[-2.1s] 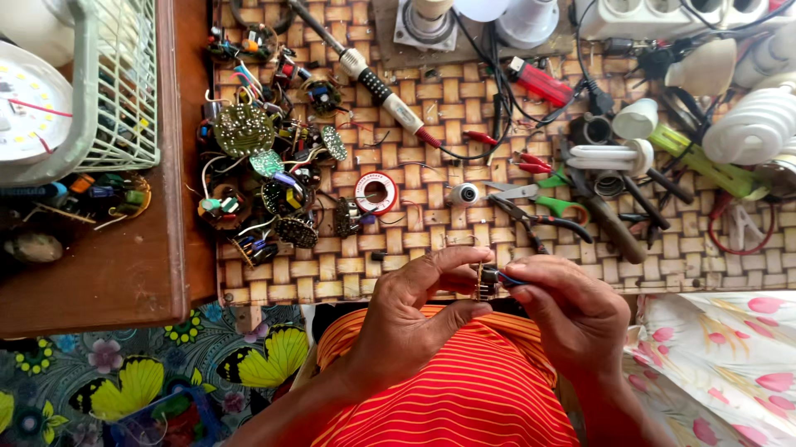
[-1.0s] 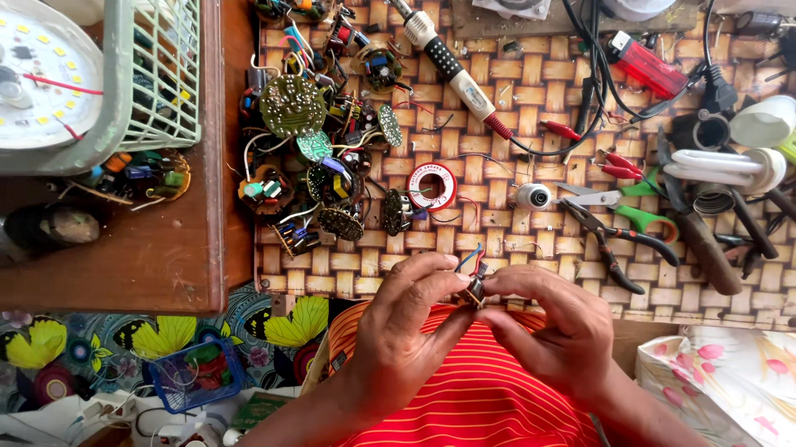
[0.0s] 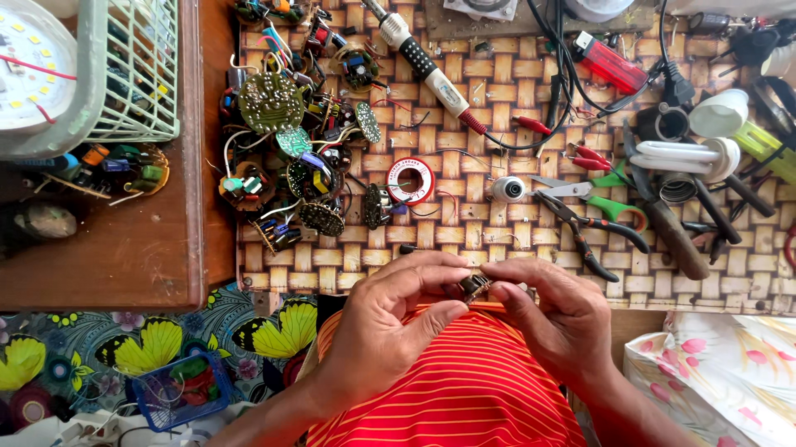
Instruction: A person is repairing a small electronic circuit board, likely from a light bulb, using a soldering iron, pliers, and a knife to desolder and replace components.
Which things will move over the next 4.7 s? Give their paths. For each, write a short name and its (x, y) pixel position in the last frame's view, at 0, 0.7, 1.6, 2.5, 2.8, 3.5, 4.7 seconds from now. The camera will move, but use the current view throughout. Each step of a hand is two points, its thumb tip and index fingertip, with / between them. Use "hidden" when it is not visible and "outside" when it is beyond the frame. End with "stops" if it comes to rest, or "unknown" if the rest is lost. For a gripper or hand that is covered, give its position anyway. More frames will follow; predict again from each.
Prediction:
small round circuit board: (474, 288) (439, 283) (420, 222) (339, 248) (327, 232) (341, 235) (350, 217)
soldering iron: (417, 57) (417, 57) (417, 57) (417, 57) (417, 57) (418, 51) (559, 208)
bulb screw base: (507, 189) (507, 189) (619, 133) (650, 99) stops
left hand: (461, 308)/(471, 277) (436, 307)/(433, 275) (405, 247)/(405, 208) (330, 276)/(327, 231) (314, 264)/(311, 223) (328, 261)/(326, 223) (329, 233)/(336, 198)
right hand: (498, 287)/(488, 272) (498, 273)/(485, 260) (602, 139)/(616, 124) (446, 83)/(439, 71) (471, 95)/(470, 83) (393, 61)/(417, 25) (515, 223)/(538, 189)

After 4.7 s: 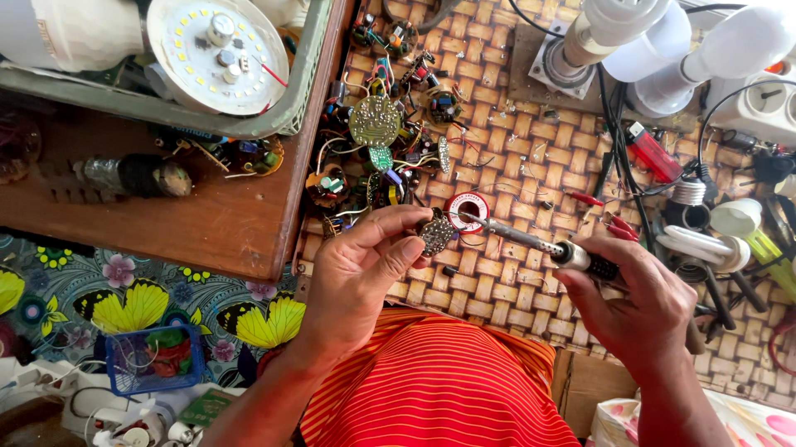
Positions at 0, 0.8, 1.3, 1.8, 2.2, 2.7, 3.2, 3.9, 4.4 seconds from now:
small round circuit board: (435, 235) (434, 230) (437, 230) (445, 240) (445, 242) (441, 231) (450, 233) (452, 241) (455, 248)
soldering iron: (595, 264) (588, 274) (580, 277) (578, 282) (576, 283) (564, 279) (573, 281) (578, 285) (580, 287)
left hand: (417, 244)/(424, 215) (423, 254)/(427, 223) (429, 252)/(420, 222) (431, 255)/(434, 223) (432, 258)/(435, 226) (428, 245)/(428, 216) (436, 244)/(437, 211) (437, 252)/(441, 223) (441, 261)/(439, 230)
right hand: (562, 270)/(588, 245) (553, 280)/(579, 253) (545, 284)/(570, 261) (541, 288)/(566, 260) (538, 287)/(565, 266) (526, 283)/(555, 263) (534, 282)/(566, 268) (538, 291)/(574, 273) (539, 295)/(575, 275)

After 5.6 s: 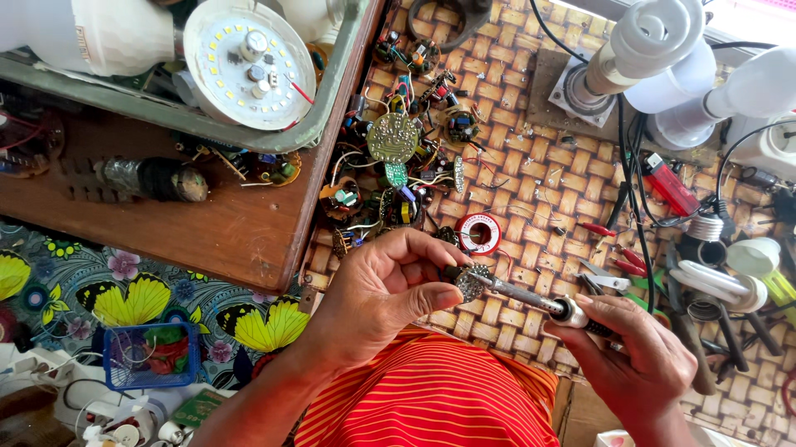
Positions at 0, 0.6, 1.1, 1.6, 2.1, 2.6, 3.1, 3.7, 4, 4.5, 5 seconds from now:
small round circuit board: (470, 282) (465, 278) (466, 279) (466, 277) (464, 275) (473, 288) (469, 290) (463, 287) (459, 290) (455, 299) (458, 303)
soldering iron: (591, 323) (587, 321) (589, 324) (589, 325) (606, 331) (601, 328) (600, 327) (601, 325) (599, 324) stops
left hand: (455, 294)/(444, 263) (445, 271)/(458, 255) (447, 275)/(458, 257) (450, 277)/(460, 257) (448, 272)/(457, 253) (458, 277)/(469, 262) (453, 276)/(463, 268) (450, 274)/(459, 265) (446, 274)/(458, 267) (442, 287)/(448, 277) (445, 291)/(445, 282)
right hand: (550, 330)/(590, 308) (548, 326)/(583, 303) (549, 326)/(582, 305) (553, 328)/(584, 307) (565, 336)/(597, 310) (562, 333)/(594, 308) stops

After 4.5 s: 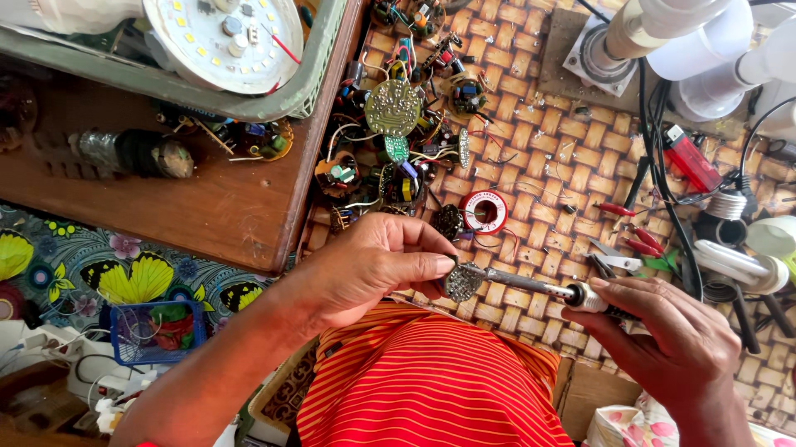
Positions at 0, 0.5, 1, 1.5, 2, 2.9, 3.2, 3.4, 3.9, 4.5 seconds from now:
small round circuit board: (461, 282) (464, 286) (462, 282) (461, 279) (456, 276) (579, 253) (564, 250) (557, 254) (562, 260) (533, 246)
soldering iron: (609, 307) (609, 305) (608, 303) (607, 301) (609, 301) (633, 259) (612, 261) (606, 264) (613, 268) (666, 257)
left hand: (448, 269)/(454, 259) (451, 273)/(451, 264) (449, 272)/(450, 264) (449, 272)/(449, 261) (444, 265)/(441, 256) (516, 277)/(516, 262) (509, 277)/(516, 274) (509, 276)/(517, 276) (562, 300)/(561, 262) (540, 274)/(530, 215)
right hand: (570, 313)/(604, 293) (568, 315)/(603, 293) (566, 313)/(601, 291) (564, 311)/(600, 290) (566, 313)/(602, 292) (585, 265)/(592, 242) (578, 256)/(582, 241) (570, 259)/(577, 241) (577, 263)/(584, 250) (615, 258)/(618, 229)

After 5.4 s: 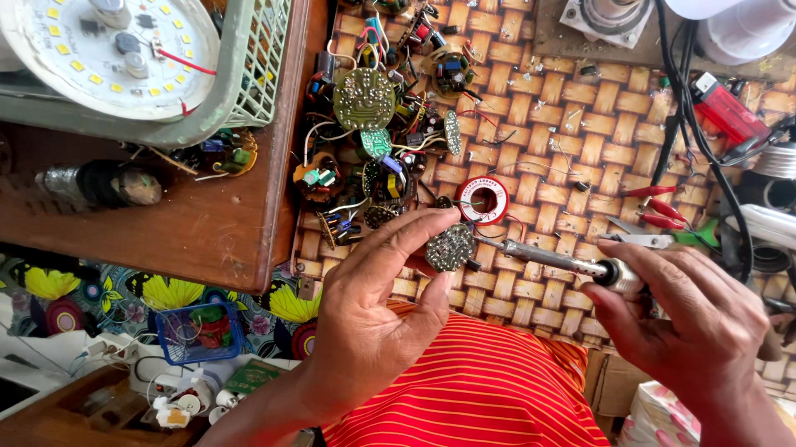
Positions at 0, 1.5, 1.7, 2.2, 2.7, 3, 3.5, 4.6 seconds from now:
small round circuit board: (449, 247) (462, 251) (464, 250) (470, 228) (469, 161) (478, 110) (487, 99) (482, 99)
soldering iron: (641, 283) (639, 283) (641, 283) (646, 260) (660, 215) (669, 179) (664, 180) (678, 185)
left hand: (444, 278)/(449, 215) (452, 272)/(464, 219) (455, 271)/(469, 222) (456, 249)/(472, 201) (457, 191)/(488, 134) (471, 144)/(495, 88) (483, 133)/(506, 75) (481, 133)/(498, 78)
right hand: (587, 281)/(612, 247) (589, 280)/(607, 253) (590, 280)/(609, 253) (597, 260)/(622, 233) (606, 212)/(630, 188) (615, 177)/(643, 145) (617, 167)/(634, 143) (629, 171)/(642, 149)

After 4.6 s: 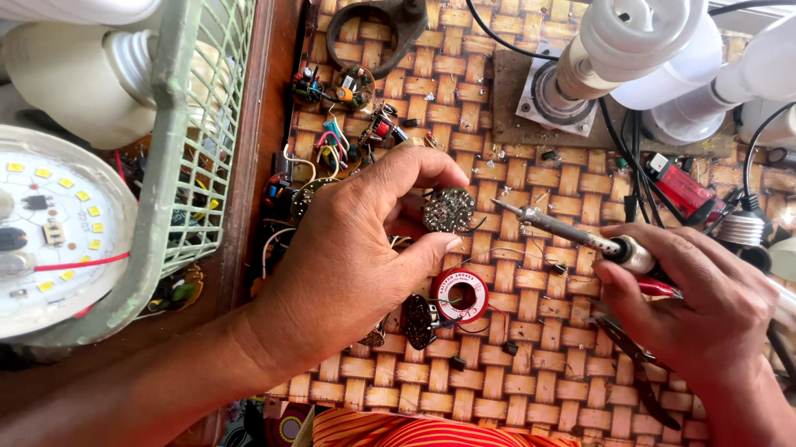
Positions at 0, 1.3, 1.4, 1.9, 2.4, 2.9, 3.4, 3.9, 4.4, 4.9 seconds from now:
small round circuit board: (448, 210) (429, 226) (429, 226) (427, 228) (465, 283) hidden hidden hidden (532, 313) (532, 313)
soldering iron: (652, 266) (496, 159) (496, 159) (488, 148) (486, 156) stops
small black capacitor: (510, 348) (510, 348) (510, 348) (510, 348) (510, 348) (517, 360) (584, 352) (605, 344) (559, 349) (525, 256)
left hand: (450, 241)/(462, 192) (439, 257)/(426, 213) (434, 259)/(425, 215) (430, 260)/(425, 217) (451, 301)/(480, 265) (452, 303)/(512, 283) (552, 360)/(560, 359) (551, 358)/(567, 345) (572, 377)/(580, 352) (522, 266)/(524, 257)
right hand: (603, 258)/(612, 234) (487, 172)/(485, 113) (486, 174)/(483, 113) (476, 160)/(478, 106) (544, 265)/(539, 255) (520, 366)/(524, 356) (595, 365)/(598, 358) (626, 357)/(618, 350) (566, 357)/(575, 340) (588, 176)/(565, 148)

